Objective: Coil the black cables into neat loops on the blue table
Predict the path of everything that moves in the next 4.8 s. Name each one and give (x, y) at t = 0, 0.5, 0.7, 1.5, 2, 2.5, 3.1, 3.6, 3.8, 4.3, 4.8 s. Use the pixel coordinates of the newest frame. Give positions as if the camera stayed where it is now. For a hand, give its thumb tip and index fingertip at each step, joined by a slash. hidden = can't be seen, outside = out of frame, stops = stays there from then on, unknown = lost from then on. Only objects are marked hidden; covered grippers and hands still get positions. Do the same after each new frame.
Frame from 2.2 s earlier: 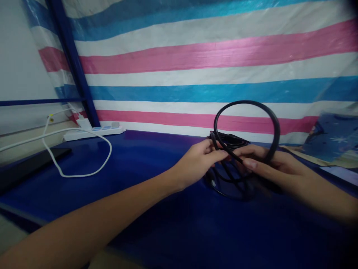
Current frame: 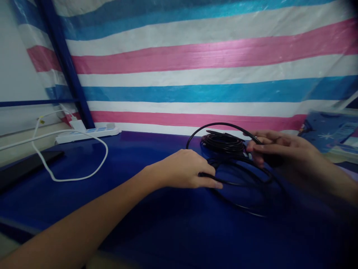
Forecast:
black HDMI cable: (234, 169) (225, 168) (228, 163) (213, 181) (220, 183) (235, 160) (211, 135) (237, 143) (249, 145) (253, 155) (274, 138)
left hand: (222, 188)/(207, 185) (206, 126)/(193, 146) (207, 134)/(198, 150) (193, 148)/(206, 132) (194, 162)/(201, 148) (214, 130)/(211, 124) (190, 114)/(196, 114) (227, 123)/(225, 137) (254, 184)/(247, 173) (216, 163)/(192, 164) (207, 146)/(173, 157)
right hand: (250, 146)/(247, 141) (248, 142)/(241, 146) (252, 142)/(247, 140) (223, 165)/(219, 170) (232, 159)/(232, 164) (249, 123)/(249, 126) (199, 161)/(198, 130) (248, 112)/(246, 126) (266, 101)/(260, 121) (257, 113)/(254, 125) (356, 73)/(313, 94)

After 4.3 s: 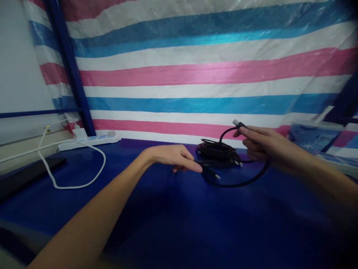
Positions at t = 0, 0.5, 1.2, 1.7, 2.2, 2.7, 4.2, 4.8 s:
black HDMI cable: (235, 163) (251, 149) (223, 164) (236, 167) (225, 177) (219, 169) (218, 176) (221, 171)
left hand: (204, 170)/(185, 171) (197, 155)/(168, 164) (201, 148)/(210, 143) (225, 149)/(221, 161) (215, 147)/(216, 140) (208, 129)/(200, 140) (218, 173)/(216, 167) (229, 168)/(209, 169)
right hand: (238, 128)/(237, 137) (308, 100)/(282, 113) (243, 124)/(226, 133) (259, 114)/(237, 126) (213, 146)/(213, 163) (235, 125)/(211, 137) (209, 154)/(204, 161) (224, 136)/(229, 153)

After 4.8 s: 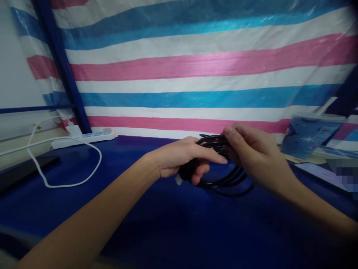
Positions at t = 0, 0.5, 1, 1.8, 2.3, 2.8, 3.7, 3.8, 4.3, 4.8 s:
black HDMI cable: (219, 166) (220, 167) (220, 149) (203, 128) (215, 133) (220, 133) (218, 156) (219, 155) (221, 155) (220, 158)
left hand: (229, 163)/(207, 164) (236, 152)/(206, 160) (214, 126)/(189, 141) (180, 107)/(168, 128) (204, 127)/(197, 147) (213, 147)/(206, 141) (229, 159)/(203, 161) (230, 159)/(206, 163) (233, 158)/(215, 170) (224, 143)/(212, 160)
right hand: (223, 128)/(228, 147) (225, 125)/(233, 154) (246, 110)/(234, 137) (254, 111)/(219, 123) (222, 128)/(228, 132) (226, 130)/(232, 126) (219, 141)/(213, 121) (222, 141)/(214, 130) (224, 144)/(235, 156) (221, 140)/(229, 151)

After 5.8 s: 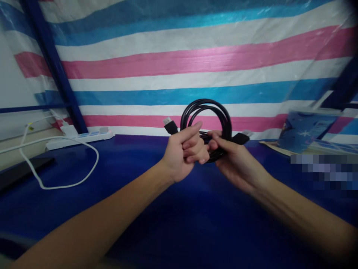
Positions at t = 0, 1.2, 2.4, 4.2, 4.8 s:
black HDMI cable: (206, 130) (212, 136) stops
left hand: (208, 125)/(185, 151) (206, 134)/(202, 130) (211, 134)/(210, 132) (161, 151)/(163, 152) (170, 159)/(171, 151)
right hand: (210, 136)/(210, 139) (221, 134)/(222, 131) (224, 127)/(230, 129) (205, 226)/(199, 224) (206, 166)/(197, 165)

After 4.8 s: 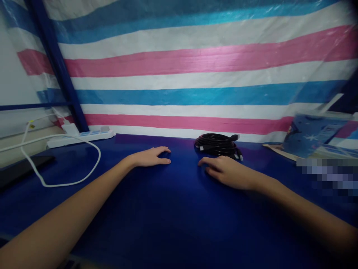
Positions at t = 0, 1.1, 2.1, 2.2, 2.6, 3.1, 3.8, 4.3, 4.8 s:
left hand: (171, 160)/(172, 152) (166, 151)/(169, 147) (164, 150)/(173, 152) (164, 152)/(173, 156) (164, 151)/(174, 154) (170, 153)/(167, 153) (170, 149)/(167, 153) (162, 152)/(170, 158) (160, 152)/(167, 159)

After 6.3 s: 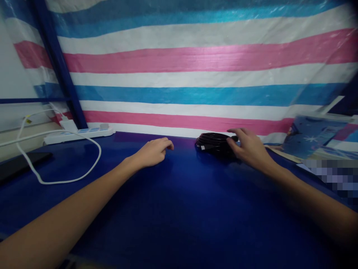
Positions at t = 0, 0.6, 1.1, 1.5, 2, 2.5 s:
black HDMI cable: (215, 140) (214, 141) (202, 148) (197, 143) (223, 152) (220, 153)
left hand: (164, 150)/(172, 151) (174, 150)/(176, 150) (185, 143)/(186, 144) (184, 138)/(187, 140) (215, 157)/(205, 161) (209, 150)/(205, 161)
right hand: (228, 138)/(226, 131) (216, 146)/(217, 147) (217, 146)/(219, 128) (203, 158)/(198, 142) (229, 131)/(224, 159) (223, 135)/(220, 127)

